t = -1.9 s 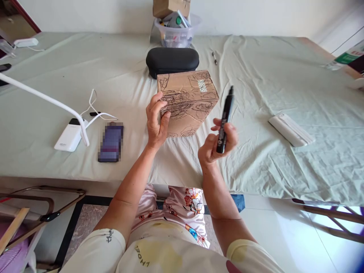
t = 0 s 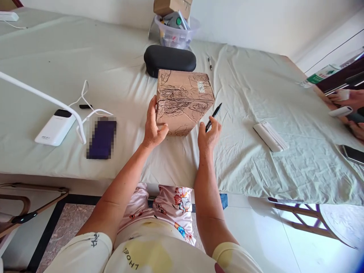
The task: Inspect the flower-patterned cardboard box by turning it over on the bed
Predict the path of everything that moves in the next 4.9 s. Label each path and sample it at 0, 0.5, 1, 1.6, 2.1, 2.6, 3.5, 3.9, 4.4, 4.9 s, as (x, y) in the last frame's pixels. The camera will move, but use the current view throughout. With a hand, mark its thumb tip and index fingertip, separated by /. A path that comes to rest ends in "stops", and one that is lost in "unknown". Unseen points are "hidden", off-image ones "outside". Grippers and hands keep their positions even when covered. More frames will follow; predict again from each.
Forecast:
flower-patterned cardboard box: (183, 101) (181, 97) (179, 100) (177, 100) (178, 97) (178, 93) (194, 93) stops
thick black marker: (213, 118) (205, 121) (207, 125) stops
black smartphone with lit screen: (102, 139) (102, 139) (102, 139) (109, 140) (123, 134) (122, 137) (175, 117) (158, 117) (111, 130) (109, 133)
left hand: (167, 123)/(153, 97) (158, 125)/(155, 103) (126, 117)/(113, 104) (128, 128)/(109, 115) (133, 139)/(117, 121) (130, 143)/(112, 135) (181, 125)/(153, 115) (167, 127)/(140, 115) (121, 134)/(108, 130) (150, 129)/(143, 120)
right hand: (203, 123)/(208, 117) (200, 124)/(203, 118) (181, 125)/(201, 108) (181, 125)/(201, 108) (178, 130)/(189, 114) (175, 126)/(184, 116) (175, 151)/(167, 142) (171, 150)/(163, 137) (168, 142)/(164, 134) (193, 120)/(198, 117)

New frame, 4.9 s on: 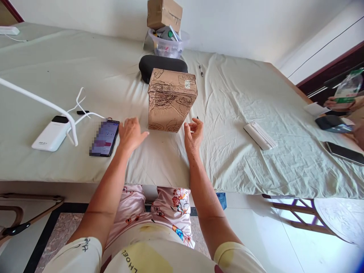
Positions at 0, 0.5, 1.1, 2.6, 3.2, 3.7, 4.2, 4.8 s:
flower-patterned cardboard box: (171, 99) (171, 96) (158, 104) (161, 106) (162, 108) (155, 104) (161, 106) (156, 110)
left hand: (145, 133)/(138, 124) (152, 122)/(140, 109) (144, 116)/(142, 108) (169, 136)/(162, 115) (165, 134)/(158, 118) (153, 125)/(146, 110) (140, 119)/(139, 109) (130, 114)/(139, 109)
right hand: (185, 122)/(191, 120) (170, 129)/(177, 115) (192, 123)/(198, 114) (175, 131)/(174, 124) (191, 123)/(188, 124) (183, 123)/(182, 123) (185, 124)/(186, 117) (162, 139)/(174, 116)

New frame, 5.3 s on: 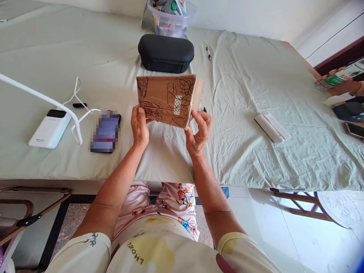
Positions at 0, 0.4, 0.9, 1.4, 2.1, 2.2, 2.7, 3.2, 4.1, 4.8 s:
flower-patterned cardboard box: (169, 99) (170, 92) (172, 97) (164, 98) (162, 96) (162, 95) (165, 103) (163, 96) (167, 98) (172, 91)
left hand: (140, 107)/(146, 111) (137, 105)/(141, 113) (135, 105)/(135, 110) (148, 109)/(139, 103) (143, 108)/(129, 100) (143, 108)/(129, 99) (149, 109)/(140, 100) (171, 124)/(167, 110) (166, 121)/(161, 104) (153, 114)/(149, 100)
right hand: (185, 128)/(188, 111) (193, 119)/(195, 108) (204, 116)/(209, 105) (183, 121)/(186, 113) (180, 121)/(190, 107) (180, 122)/(190, 106) (185, 118)/(187, 113) (172, 127)/(167, 120) (184, 120)/(195, 106) (181, 119)/(194, 103)

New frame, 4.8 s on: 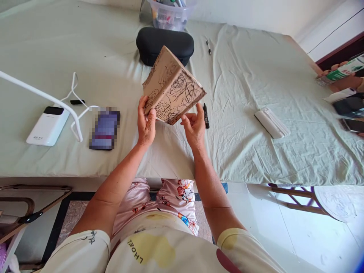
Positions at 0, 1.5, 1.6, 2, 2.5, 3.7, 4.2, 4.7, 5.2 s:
flower-patterned cardboard box: (172, 86) (174, 86) (176, 85) (179, 84) (177, 85) (161, 94) (167, 94) (172, 97) (171, 95)
left hand: (153, 110)/(148, 96) (170, 118)/(149, 96) unknown
right hand: (181, 115)/(194, 99) (175, 118)/(177, 113) (178, 116)/(181, 112) (194, 110)/(203, 98) (207, 109)/(204, 106) (186, 113)/(187, 108) (184, 114)/(189, 112) (175, 116)/(193, 108) (187, 112)/(191, 113)

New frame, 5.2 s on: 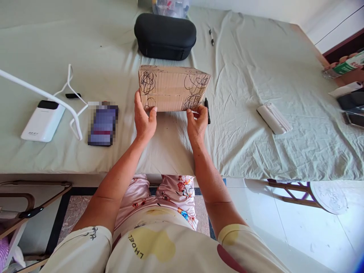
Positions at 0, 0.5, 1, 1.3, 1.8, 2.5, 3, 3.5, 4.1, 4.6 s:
flower-patterned cardboard box: (172, 89) (170, 90) (171, 88) (171, 89) (162, 90) (167, 87) (166, 86) (162, 82) (175, 78) (172, 77)
left hand: (155, 106)/(137, 89) (136, 100)/(135, 93) (160, 107)/(161, 98) (158, 106)/(161, 98) (154, 101)/(148, 90) (165, 115)/(165, 103) (160, 108)/(161, 99) (151, 104)/(150, 94) (154, 106)/(150, 98) (172, 113)/(165, 92)
right hand: (188, 107)/(193, 107) (190, 108)/(193, 107) (169, 117)/(171, 101) (171, 116)/(173, 100) (184, 114)/(180, 108) (193, 109)/(192, 100) (190, 108)/(188, 110) (183, 111)/(184, 108) (189, 110)/(188, 99) (170, 119)/(166, 112)

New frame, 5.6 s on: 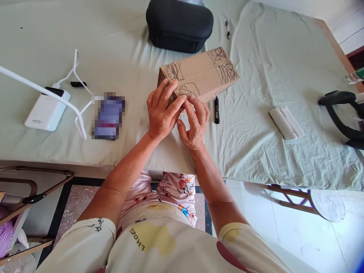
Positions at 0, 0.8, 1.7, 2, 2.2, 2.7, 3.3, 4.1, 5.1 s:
flower-patterned cardboard box: (197, 77) (187, 86) (181, 81) (185, 77) (180, 83) (180, 80) (178, 82) (174, 76) (182, 81)
thick black marker: (217, 110) (217, 110) (217, 110) (217, 110) (217, 110) (217, 110) (217, 110) (217, 101) (235, 114)
left hand: (186, 105)/(181, 94) (165, 105)/(166, 92) (158, 97)/(138, 75) unknown
right hand: (179, 119)/(181, 101) (205, 107)/(224, 87) (200, 106)/(207, 95) (214, 105)/(220, 93) (211, 105)/(212, 95) (178, 114)/(181, 98) (202, 107)/(203, 96) (209, 103)/(214, 94) (200, 106)/(204, 95)

